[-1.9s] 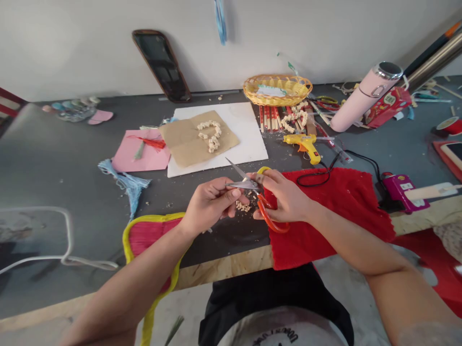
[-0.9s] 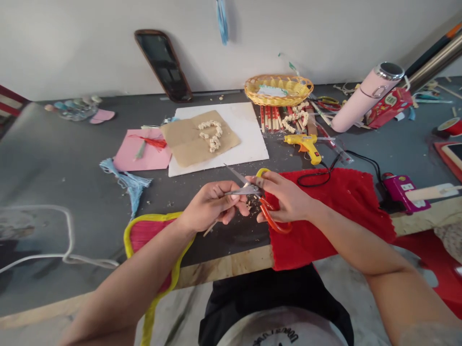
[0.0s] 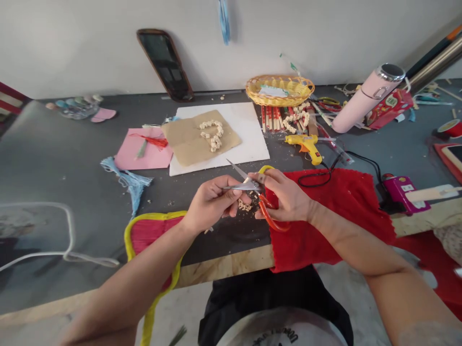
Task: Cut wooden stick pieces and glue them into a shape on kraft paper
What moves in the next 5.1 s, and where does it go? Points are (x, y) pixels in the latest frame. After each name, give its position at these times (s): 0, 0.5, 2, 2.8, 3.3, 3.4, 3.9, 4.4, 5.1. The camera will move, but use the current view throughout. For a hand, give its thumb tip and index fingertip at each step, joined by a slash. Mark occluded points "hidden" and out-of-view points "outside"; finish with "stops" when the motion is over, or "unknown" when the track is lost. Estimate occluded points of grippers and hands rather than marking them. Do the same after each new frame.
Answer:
scissors with red and yellow handles: (258, 190) (259, 190) (259, 193) (263, 197) (265, 192) (269, 188) (275, 185) (273, 191) (292, 176)
thin wooden stick: (224, 209) (224, 209) (225, 201) (228, 203) (212, 188) (209, 192) (227, 201) stops
left hand: (245, 189)/(241, 194) (245, 189)/(240, 194) (245, 192)/(241, 198) (243, 190)/(243, 195) (228, 171)/(225, 174) (227, 169)/(225, 167) (244, 180)/(250, 168) (260, 188)/(255, 183) (241, 177)/(241, 181)
right hand: (254, 218)/(247, 176) (254, 218)/(247, 175) (253, 219)/(245, 177) (257, 224)/(245, 188) (262, 215)/(250, 178) (266, 210)/(252, 178) (291, 181)/(254, 188) (286, 167)/(252, 203) (294, 191)/(268, 165)

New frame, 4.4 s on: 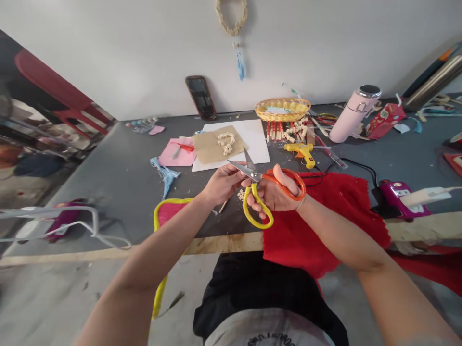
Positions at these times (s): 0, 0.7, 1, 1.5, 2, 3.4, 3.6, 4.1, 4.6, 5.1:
scissors with red and yellow handles: (261, 181) (273, 166) (256, 178) (255, 181) (255, 182) (255, 182) (255, 182) (256, 182) (257, 181) (258, 177)
left hand: (249, 174)/(248, 173) (237, 167)/(239, 172) (237, 171)/(237, 173) (237, 174)/(238, 179) (238, 174)/(239, 179) (238, 178)/(241, 180) (238, 177)/(240, 179) stops
right hand: (273, 163)/(244, 188) (270, 175)/(257, 159) (251, 192)/(252, 168) (250, 194)/(250, 170) (250, 193)/(251, 171) (250, 195)/(250, 171) (251, 194)/(251, 172) (251, 195)/(251, 171) (250, 195)/(253, 172) (252, 189)/(254, 168)

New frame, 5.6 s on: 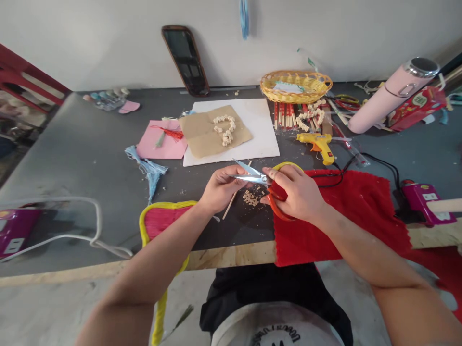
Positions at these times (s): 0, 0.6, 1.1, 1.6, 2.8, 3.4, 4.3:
right hand: (262, 199)/(263, 170) (262, 200)/(263, 170) (262, 200)/(263, 170) (264, 199)/(263, 171) (267, 190)/(265, 167) stops

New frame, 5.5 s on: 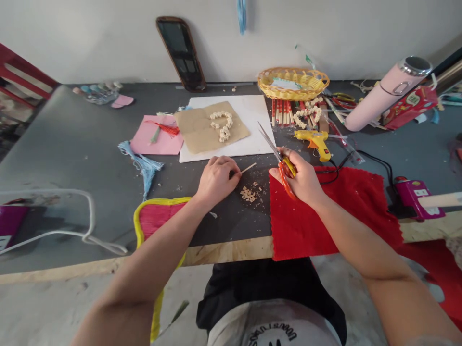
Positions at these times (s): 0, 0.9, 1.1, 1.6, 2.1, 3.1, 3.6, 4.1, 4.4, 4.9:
scissors with red and yellow handles: (280, 161) (278, 165) (275, 165) (270, 173) (268, 174) (271, 172) (281, 163) stops
thin wooden stick: (232, 177) (225, 165) (224, 162) (231, 167) (231, 167) (227, 169) (221, 167) (220, 168) (220, 171) (234, 194)
left hand: (239, 173)/(239, 175) (235, 161)/(239, 160) (234, 161)/(238, 161) (236, 166)/(241, 171) (237, 167)/(241, 169) (238, 167)/(243, 168) (237, 163)/(243, 162) (239, 165)/(247, 162) (239, 170)/(248, 166) (251, 170)/(251, 163)
right hand: (270, 171)/(275, 151) (268, 176)/(273, 152) (267, 179)/(269, 155) (261, 188)/(264, 160) (260, 190)/(263, 162) (264, 182)/(268, 159) (281, 176)/(283, 156) (262, 186)/(256, 187) (260, 189)/(258, 190) (270, 174)/(270, 174)

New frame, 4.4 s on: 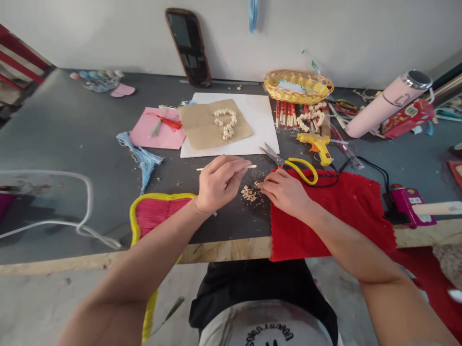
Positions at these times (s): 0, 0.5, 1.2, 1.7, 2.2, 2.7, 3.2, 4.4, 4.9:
thin wooden stick: (226, 168) (238, 192) (244, 203) (241, 207) (240, 208) (241, 208) (240, 209) (239, 207) (232, 194)
small cut wooden piece: hidden (274, 174) (269, 177) (266, 182) (267, 183) (266, 185) (266, 185) (266, 185) hidden
left hand: (243, 169)/(253, 165) (257, 169)/(257, 162) (268, 184)/(269, 183) (269, 186)/(264, 189) (270, 186)/(263, 192) (271, 188)/(264, 194) (270, 190)/(265, 193) (270, 188)/(260, 198) (254, 171)/(248, 182)
right hand: (262, 189)/(259, 189) (274, 174)/(273, 174) (270, 177)/(271, 178) (267, 182)/(268, 181) (268, 184)/(267, 182) (268, 187)/(266, 185) (268, 186)/(267, 187) (268, 185)/(266, 185) (276, 175)/(271, 173)

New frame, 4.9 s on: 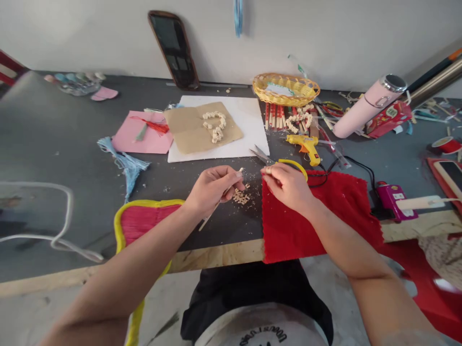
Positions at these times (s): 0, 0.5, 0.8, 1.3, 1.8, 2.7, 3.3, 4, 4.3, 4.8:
scissors with red and yellow handles: (275, 165) (274, 167) (281, 148) (255, 181) (255, 182) (255, 185) (255, 186) (266, 170) stops
thin wooden stick: (221, 199) (216, 188) (213, 182) (211, 181) (214, 183) (216, 185) (218, 194) (225, 175) stops
left hand: (243, 174)/(237, 186) (230, 159)/(224, 171) (223, 156)/(218, 166) (232, 168)/(230, 173) (236, 172)/(237, 175) (239, 173)/(236, 183) (240, 175)/(238, 182) (231, 170)/(233, 173) (231, 171)/(232, 175) (235, 171)/(233, 177)
right hand: (266, 177)/(261, 176) (277, 181)/(280, 161) (281, 166)/(287, 143) (252, 217)/(251, 167) (252, 216)/(250, 168) (254, 206)/(248, 171) (252, 207)/(248, 171) (256, 190)/(262, 156) stops

